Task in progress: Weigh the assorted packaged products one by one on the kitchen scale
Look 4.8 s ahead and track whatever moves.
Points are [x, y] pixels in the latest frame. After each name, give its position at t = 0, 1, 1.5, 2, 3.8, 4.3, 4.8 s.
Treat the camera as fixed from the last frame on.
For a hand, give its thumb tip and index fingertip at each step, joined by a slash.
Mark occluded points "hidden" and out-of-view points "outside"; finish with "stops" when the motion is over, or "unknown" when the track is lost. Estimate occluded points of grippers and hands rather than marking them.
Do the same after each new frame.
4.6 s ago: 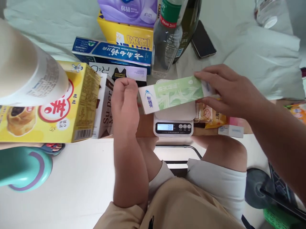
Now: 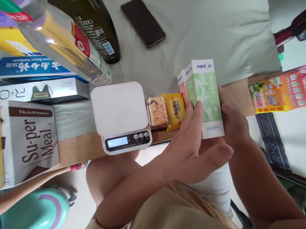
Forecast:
clear bottle with green label: [67, 41] [67, 41] [67, 41] [50, 22] hidden hidden hidden
left hand: [238, 149]/[200, 98] [196, 130]/[199, 105] [55, 102]/[64, 87] [18, 69]/[42, 39] outside/[36, 101] [46, 159]/[54, 98] [79, 161]/[61, 96]
right hand: [221, 102]/[207, 85] [242, 107]/[241, 77] [112, 103]/[100, 63] [94, 96]/[81, 42] unknown

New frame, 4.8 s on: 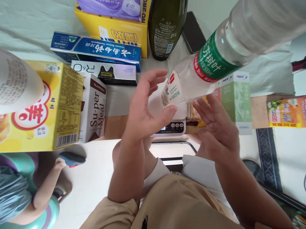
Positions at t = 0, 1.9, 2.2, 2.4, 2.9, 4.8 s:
clear bottle with green label: [210, 62] outside outside outside outside hidden
left hand: [173, 120]/[167, 73] outside outside outside outside [129, 83]/[134, 85]
right hand: [197, 129]/[212, 96] outside outside outside outside [215, 113]/[194, 95]

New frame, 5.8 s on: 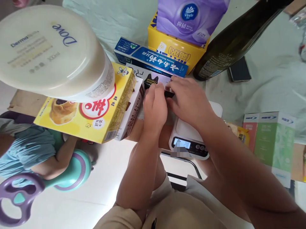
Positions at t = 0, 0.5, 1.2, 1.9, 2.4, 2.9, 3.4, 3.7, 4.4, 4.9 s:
black and white R&O toothpaste box: [151, 80] [149, 80] [215, 117] [207, 114] [207, 114] [207, 114] [207, 114] [207, 114] [237, 103] outside
right hand: [169, 98]/[164, 94] [171, 98]/[167, 91] [240, 135]/[233, 121] [248, 125]/[242, 103] [256, 126]/[248, 103] [243, 120]/[241, 101] [248, 126]/[247, 103] [243, 124]/[235, 103] [251, 118]/[228, 97] outside

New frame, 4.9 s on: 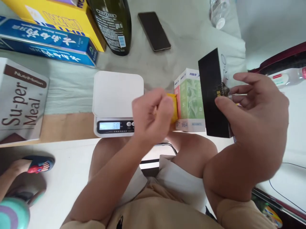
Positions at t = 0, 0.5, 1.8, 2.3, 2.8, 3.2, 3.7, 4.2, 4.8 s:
black and white R&O toothpaste box: [216, 94] [206, 96] [204, 96] [205, 96] [205, 97] [205, 97] [146, 103] stops
left hand: [168, 96]/[160, 118] [196, 117]/[198, 86] unknown
right hand: [215, 102]/[228, 81] [211, 103]/[210, 85] [208, 106]/[203, 79] unknown

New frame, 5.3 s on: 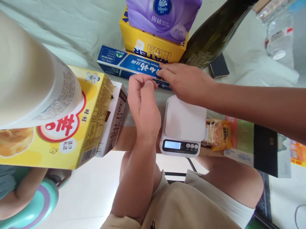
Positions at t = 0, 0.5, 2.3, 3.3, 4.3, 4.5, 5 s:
blue toothpaste box: [141, 68] [163, 77] [190, 117] [193, 121] [193, 122] [192, 122] [282, 132]
left hand: [148, 79]/[151, 84] [158, 79]/[153, 72] [177, 117]/[176, 110] [171, 113]/[163, 106] [183, 133]/[187, 124] [183, 133]/[186, 122] unknown
right hand: [166, 88]/[155, 81] [187, 95]/[172, 84] [215, 91]/[208, 85] [216, 90]/[211, 77] [202, 127]/[185, 121] [196, 122]/[180, 117] [271, 129]/[283, 115]

